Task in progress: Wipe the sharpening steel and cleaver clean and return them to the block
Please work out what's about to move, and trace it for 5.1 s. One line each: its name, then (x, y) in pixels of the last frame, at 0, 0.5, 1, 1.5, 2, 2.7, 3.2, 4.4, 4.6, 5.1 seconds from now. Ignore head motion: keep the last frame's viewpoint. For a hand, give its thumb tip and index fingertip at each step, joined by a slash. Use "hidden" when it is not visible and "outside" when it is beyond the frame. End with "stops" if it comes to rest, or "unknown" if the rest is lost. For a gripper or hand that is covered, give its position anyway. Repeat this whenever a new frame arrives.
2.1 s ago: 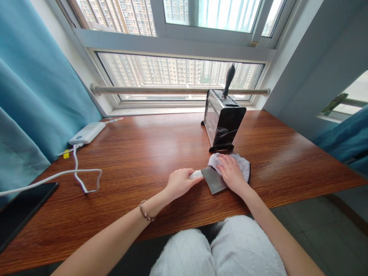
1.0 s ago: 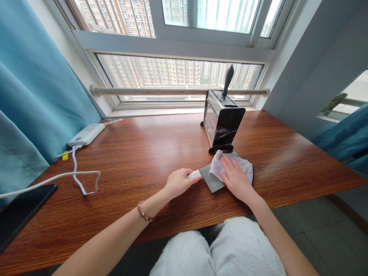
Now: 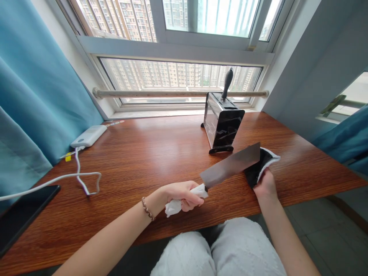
cleaver with white-wrapped handle: (219, 173) (218, 177) (217, 177) (219, 166) (217, 169) (215, 177) (227, 164) (236, 169) stops
white and black cleaning cloth: (262, 163) (252, 163) (251, 164) (218, 184) (215, 189) (234, 172) (215, 178) stops
left hand: (202, 204)/(198, 202) (202, 202)/(208, 211) (202, 206)/(202, 207) (201, 206)/(199, 202) (201, 207)/(197, 203) (199, 208)/(201, 203) (200, 209)/(202, 202) (201, 213)/(199, 207) stops
right hand: (262, 163)/(254, 160) (251, 167)/(252, 161) (254, 165)/(255, 160) (219, 192)/(208, 183) (221, 197)/(212, 194) (236, 175)/(231, 171) (213, 189)/(202, 179) (213, 184)/(205, 178) stops

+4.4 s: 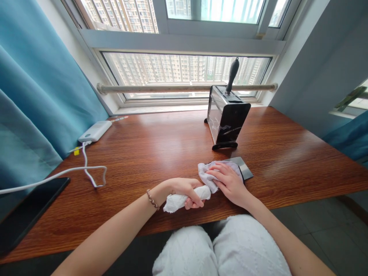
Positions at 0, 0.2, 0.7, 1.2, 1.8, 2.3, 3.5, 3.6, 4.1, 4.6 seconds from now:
cleaver with white-wrapped handle: (239, 166) (240, 167) (241, 167) (242, 167) (218, 178) (220, 180) (222, 176) (222, 176) (222, 176) (221, 172)
white and black cleaning cloth: (217, 173) (217, 173) (217, 173) (220, 173) (241, 160) (253, 162) (263, 163) (260, 163) (261, 164) (268, 167)
right hand: (216, 180)/(207, 174) (215, 181)/(207, 175) (216, 181)/(207, 176) (220, 181)/(211, 173) (246, 165)/(244, 157) (254, 160)/(250, 161) (265, 163)/(261, 164) (262, 163)/(258, 163) (260, 163)/(258, 160) (276, 165)/(268, 159)

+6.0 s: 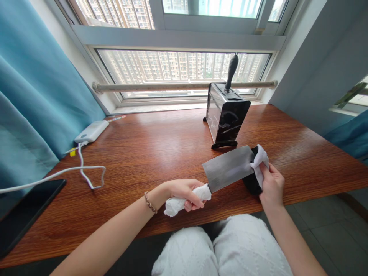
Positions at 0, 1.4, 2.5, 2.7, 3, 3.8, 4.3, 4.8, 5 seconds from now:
cleaver with white-wrapped handle: (220, 172) (220, 161) (221, 172) (220, 170) (221, 172) (221, 183) (217, 158) (222, 168) (219, 167)
white and black cleaning cloth: (256, 167) (228, 184) (258, 173) (252, 174) (255, 174) (271, 170) (276, 168) (264, 180) (276, 172)
left hand: (201, 210)/(202, 202) (209, 205)/(211, 198) (205, 211)/(206, 205) (205, 210)/(205, 203) (205, 210)/(206, 206) (196, 216)/(198, 212) (201, 183)/(200, 182) (189, 174)/(193, 173) (187, 173)/(192, 171)
right hand: (261, 164)/(261, 160) (227, 173)/(228, 169) (261, 165)/(263, 161) (254, 165)/(255, 161) (257, 167)/(259, 163) (265, 168)/(270, 163) (282, 167)/(283, 165) (276, 169)/(264, 163) (294, 174)/(284, 163)

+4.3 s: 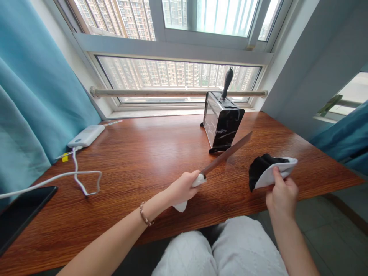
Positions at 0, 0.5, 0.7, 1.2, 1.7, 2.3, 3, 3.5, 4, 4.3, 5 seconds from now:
cleaver with white-wrapped handle: (216, 162) (220, 171) (217, 170) (211, 177) (214, 178) (218, 176) (206, 170) (210, 172) (210, 133) (187, 15) (218, 42)
white and black cleaning cloth: (269, 170) (259, 181) (270, 174) (233, 173) (242, 171) (253, 172) (242, 182) (249, 186) (239, 174) (226, 171) (227, 168)
left hand: (200, 186)/(200, 185) (188, 177)/(192, 176) (186, 177)/(191, 175) (189, 177)/(192, 177) (188, 178)/(193, 177) (187, 176)/(191, 175) (182, 154)/(165, 136) (185, 155)/(179, 143) (179, 86)/(168, 77) unknown
right hand: (274, 168)/(276, 167) (269, 171)/(259, 166) (285, 175)/(276, 165) (235, 182)/(225, 170) (240, 179)/(234, 167) (252, 172)/(251, 168) (244, 187)/(240, 182) (252, 191)/(248, 186) (239, 174)/(234, 169) (224, 163)/(219, 168) (223, 160)/(217, 163)

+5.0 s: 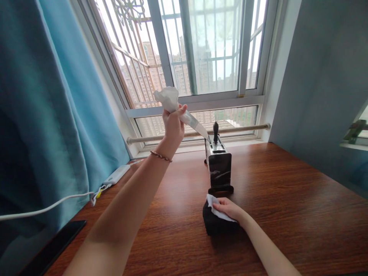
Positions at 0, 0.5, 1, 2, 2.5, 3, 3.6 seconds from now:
cleaver with white-wrapped handle: (191, 121) (199, 116) (206, 109) (210, 135) stops
white and black cleaning cloth: (218, 215) (218, 215) (216, 214) (215, 215) (218, 205) (260, 161) (267, 180)
left hand: (187, 106)/(178, 107) (200, 97)/(194, 96) (214, 96)/(210, 95) (212, 124)/(215, 128) (187, 191)/(187, 183) (185, 200)/(188, 198) (190, 206)/(193, 206)
right hand: (213, 205)/(210, 208) (213, 205)/(210, 208) (214, 204)/(210, 208) (214, 203)/(211, 207) (223, 191)/(214, 195) (250, 164)/(247, 156) (251, 182)/(251, 175)

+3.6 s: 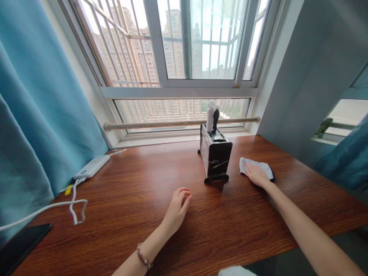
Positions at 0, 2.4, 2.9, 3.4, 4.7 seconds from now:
white and black cleaning cloth: (256, 169) (193, 210) (193, 208) (212, 194) (245, 169)
black and steel knife block: (216, 153) hidden (276, 155) stops

